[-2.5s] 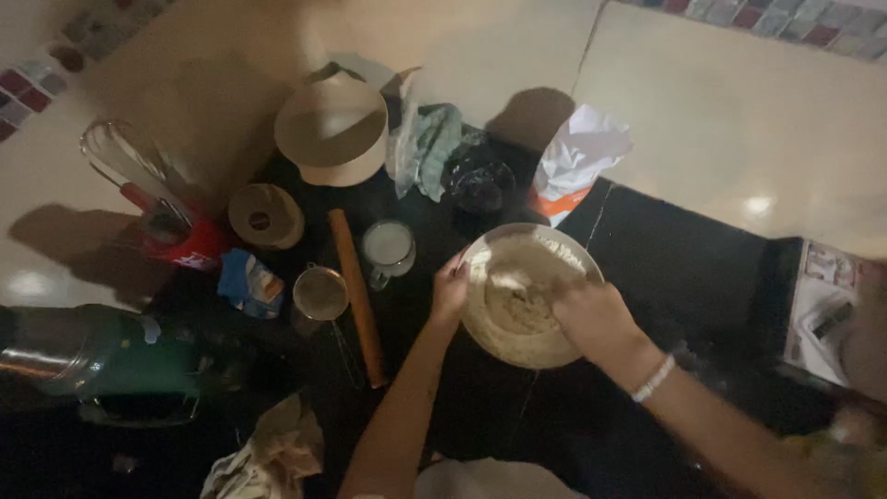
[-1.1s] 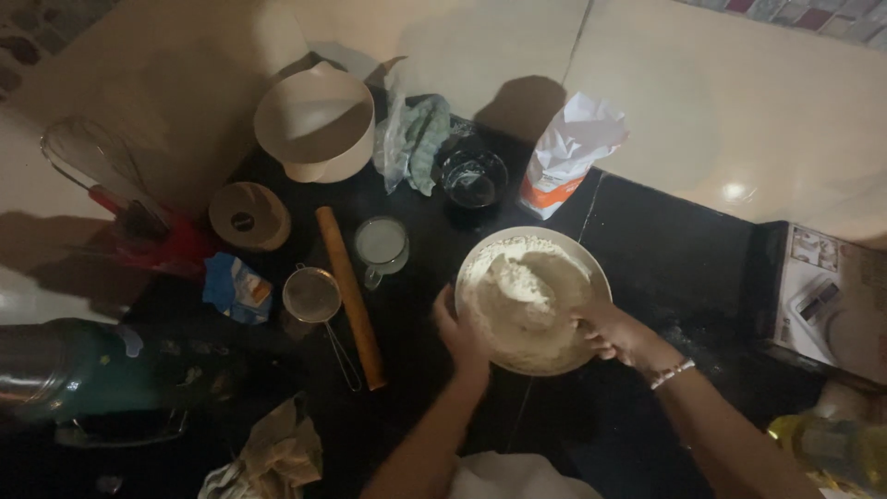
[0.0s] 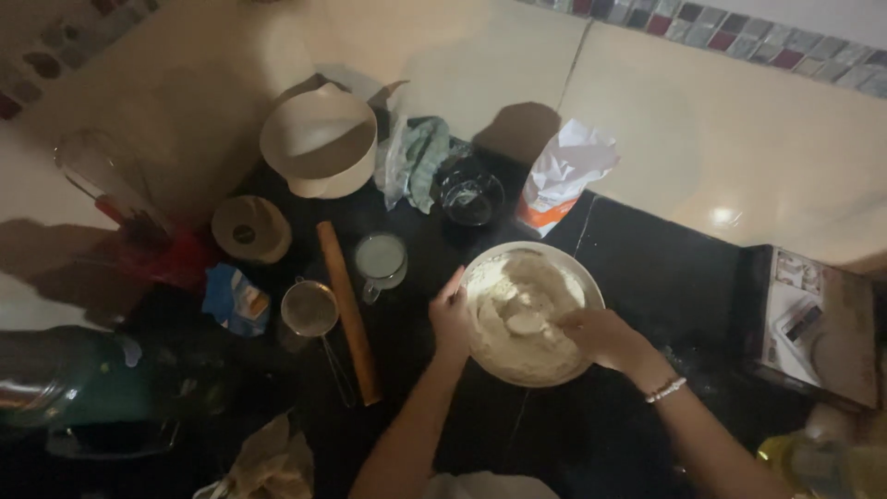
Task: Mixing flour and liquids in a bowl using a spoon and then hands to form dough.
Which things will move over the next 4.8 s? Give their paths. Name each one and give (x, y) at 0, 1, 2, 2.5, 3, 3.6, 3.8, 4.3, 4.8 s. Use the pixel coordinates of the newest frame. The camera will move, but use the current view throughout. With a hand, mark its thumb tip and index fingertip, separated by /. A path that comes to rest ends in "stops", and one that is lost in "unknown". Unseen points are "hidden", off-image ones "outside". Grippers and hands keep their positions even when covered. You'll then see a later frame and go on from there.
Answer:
metal spoon: (545, 323) (557, 291) (537, 322) (575, 302) (567, 294) (519, 315) (514, 314) (530, 312) (519, 311)
clear glass mug: (380, 261) (380, 261) (380, 261) (380, 261) (382, 260) (410, 257) (444, 247) (473, 238) (409, 264)
left hand: (466, 291)/(466, 269) (463, 300)/(456, 287) (464, 302)/(457, 286) (410, 307)/(380, 303) (375, 283)/(376, 288) (398, 276)/(381, 281) (430, 265)/(416, 259) (470, 249)/(456, 257) (395, 282)/(392, 288)
right hand: (564, 332)/(560, 325) (571, 310)/(583, 310) (540, 338)/(543, 317) (588, 316)/(593, 316) (583, 317)/(587, 319) (539, 332)/(531, 328) (539, 337)/(529, 331) (552, 333)/(543, 328) (535, 330)/(526, 319)

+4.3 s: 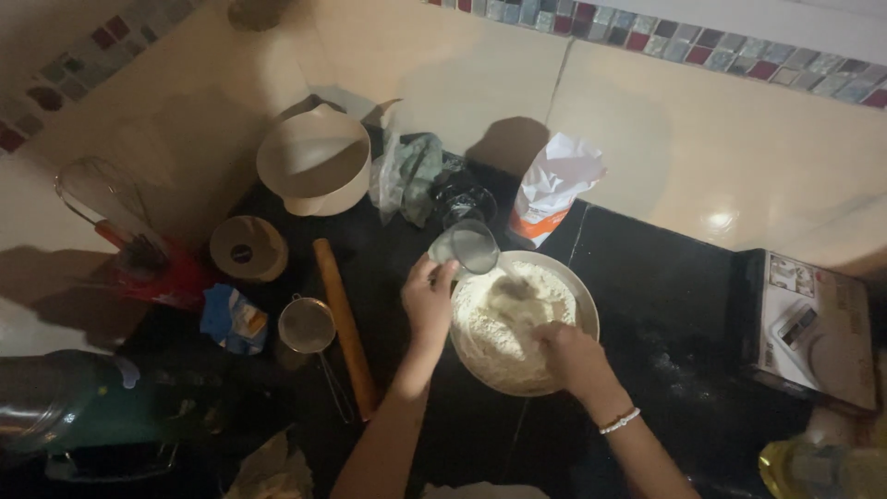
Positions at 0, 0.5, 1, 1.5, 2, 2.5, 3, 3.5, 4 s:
metal spoon: (524, 322) (513, 321) (523, 285) (571, 299) (575, 361) (549, 348) (536, 308) (573, 308) (553, 354)
clear glass mug: (464, 249) (404, 276) (388, 287) stops
left hand: (462, 260)/(449, 269) (391, 294)/(389, 300) (381, 306)/(384, 314) (463, 308)/(460, 294) (466, 325)/(458, 306) (471, 344)/(457, 318) (495, 294)/(490, 271) (478, 286)/(480, 271) (477, 327)/(460, 304)
right hand: (546, 343)/(537, 337) (529, 339)/(520, 329) (541, 292)/(549, 302) (594, 303)/(604, 312) (582, 391)/(595, 389) (560, 343)/(572, 351) (563, 317)/(577, 329) (594, 320)/(605, 333) (573, 349)/(574, 363)

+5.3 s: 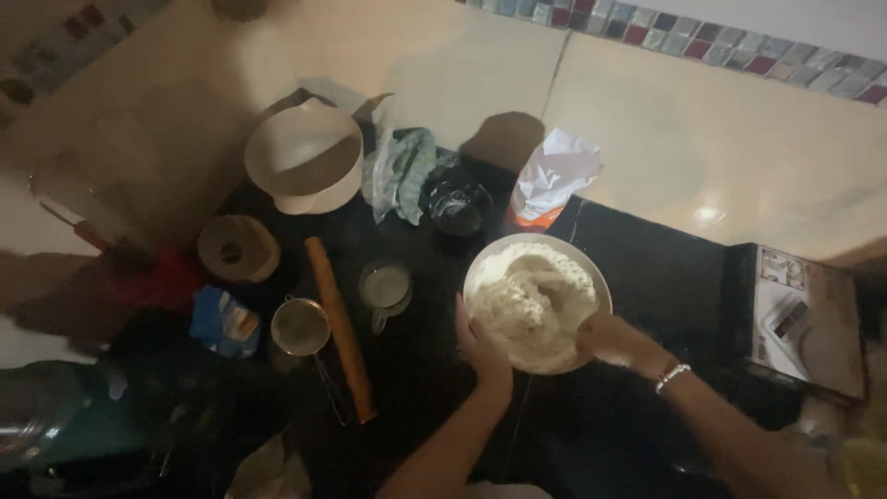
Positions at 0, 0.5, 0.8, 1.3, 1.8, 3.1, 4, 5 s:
beige mixing bowl with dough: (538, 304) (531, 309) (530, 313) (533, 311) (531, 308) (521, 308) (517, 313) (511, 315)
metal spoon: (568, 333) (549, 341) (557, 321) (547, 340) (524, 338) (543, 328) (528, 329) (555, 296)
left hand: (481, 323)/(462, 295) (470, 323)/(442, 310) (476, 296)/(462, 269) (468, 289)/(470, 265) (465, 293)/(465, 267) (456, 327)/(446, 291) (395, 321)/(372, 325) (456, 318)/(443, 309)
right hand: (570, 341)/(584, 352) (569, 342)/(564, 355) (576, 316)/(571, 331) (562, 353)/(562, 352) (537, 356)/(530, 343) (576, 345)/(556, 337) (546, 345)/(544, 342) (572, 311)/(575, 305)

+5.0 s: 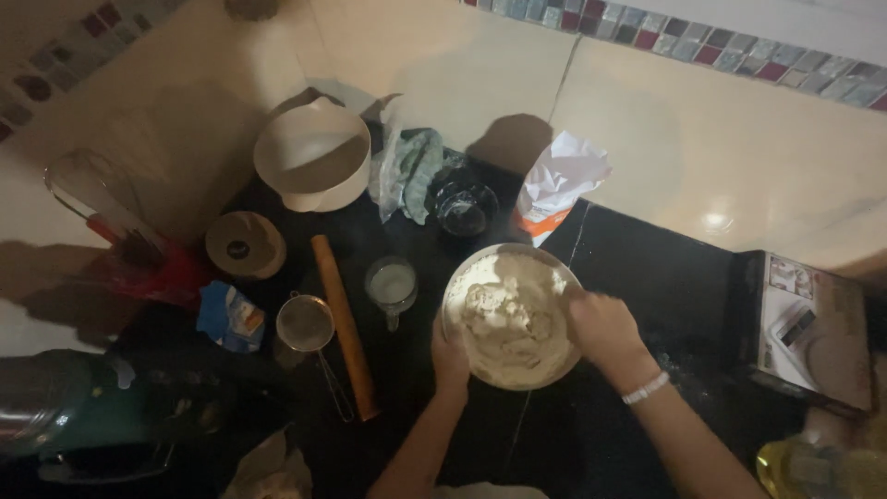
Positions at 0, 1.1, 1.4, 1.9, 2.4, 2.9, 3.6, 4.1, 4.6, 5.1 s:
beige mixing bowl with dough: (514, 316) (518, 320) (518, 320) (518, 320) (518, 320) (518, 320) (518, 320) (518, 320) (521, 324) (528, 329)
metal spoon: (559, 298) (530, 341) (559, 295) (530, 330) (536, 336) (535, 343) (540, 301) (516, 306) (532, 286) (552, 309)
clear glass mug: (391, 284) (391, 284) (391, 284) (394, 279) (433, 260) (454, 256) (392, 271) (382, 276) stops
left hand: (459, 319)/(446, 310) (451, 318)/(425, 316) (389, 311)/(384, 319) (397, 305)/(412, 316) (438, 284)/(436, 296) (472, 282)/(457, 294) (391, 289)/(402, 303) (389, 298)/(395, 306) (463, 296)/(459, 276) (464, 332)/(456, 311)
right hand: (575, 313)/(578, 307) (556, 353)/(558, 359) (569, 318)/(572, 312) (548, 346)/(551, 351) (552, 348)/(543, 350) (553, 359)/(542, 344) (546, 328)/(550, 311) (523, 302)/(538, 313) (560, 287)/(564, 292) (577, 320)/(575, 325)

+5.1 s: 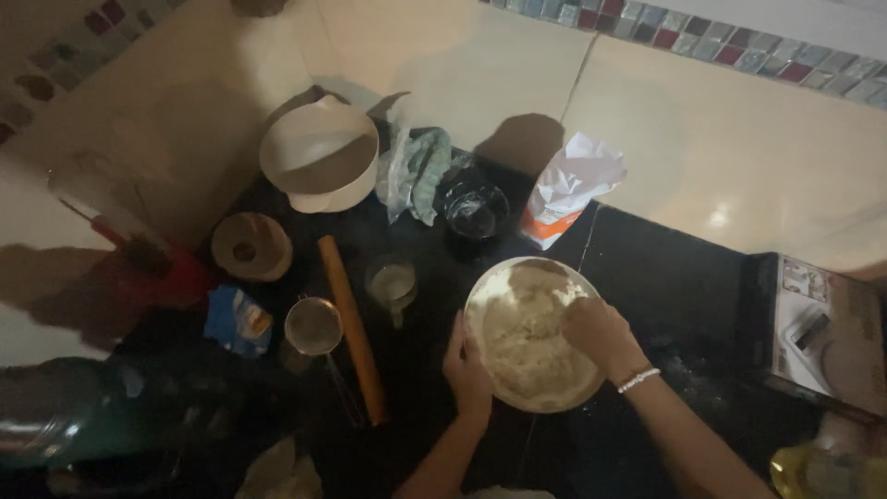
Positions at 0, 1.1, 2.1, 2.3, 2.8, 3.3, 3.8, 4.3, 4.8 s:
beige mixing bowl with dough: (538, 334) (536, 336) (535, 334) (536, 335) (534, 335) (536, 336) (527, 318) stops
metal spoon: (559, 312) (566, 308) (556, 383) (528, 356) (563, 349) (533, 347) (544, 378) (545, 340) (518, 337)
left hand: (471, 337)/(462, 315) (466, 323)/(461, 306) (466, 326)/(459, 306) (467, 327)/(461, 306) (465, 328)/(458, 304) (469, 326)/(458, 304) (465, 324)/(454, 302) (472, 347)/(452, 325) (458, 304)/(456, 281)
right hand: (584, 323)/(582, 327) (590, 318)/(599, 324) (582, 406)/(573, 401) (551, 364)/(554, 357) (591, 359)/(599, 362) (546, 351)/(552, 352) (564, 382)/(573, 387) (570, 350)/(570, 350) (545, 340)/(546, 339)

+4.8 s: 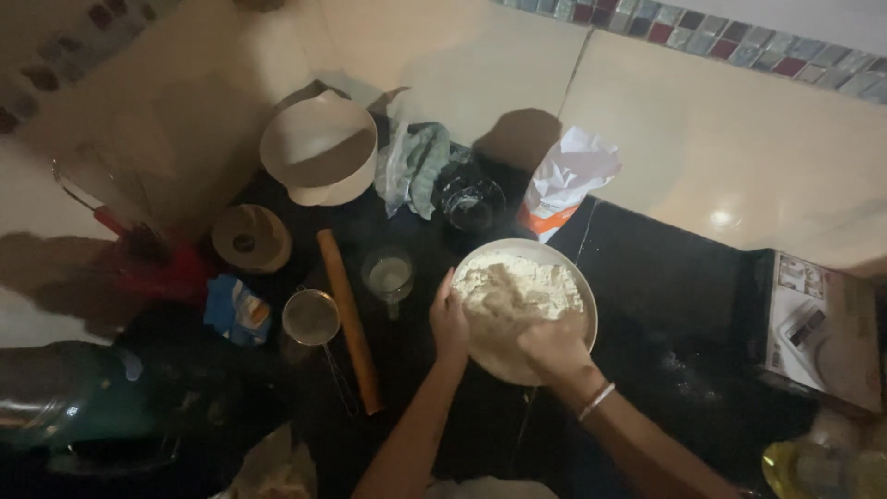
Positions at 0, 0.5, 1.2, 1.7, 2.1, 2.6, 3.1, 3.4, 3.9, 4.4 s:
beige mixing bowl with dough: (524, 312) (514, 315) (512, 320) (514, 325) stops
metal spoon: (514, 328) (569, 310) (538, 342) (569, 319) (566, 337) (539, 337) (568, 331) (561, 357) (543, 358) (543, 326)
left hand: (455, 294)/(454, 272) (448, 327)/(441, 305) (449, 334)/(432, 323) (457, 287)/(460, 275) (438, 305)/(435, 291) (452, 339)/(441, 334) (459, 301)/(459, 285) (449, 330)/(441, 309) (452, 345)/(444, 336) (459, 290)/(461, 281)
right hand: (541, 332)/(542, 330) (594, 325)/(595, 339) (555, 359)/(566, 354) (590, 323)/(592, 336) (576, 344)/(579, 361) (551, 348)/(546, 342) (588, 332)/(592, 347) (558, 367)/(567, 367) (551, 362)/(566, 372) (554, 331)/(559, 331)

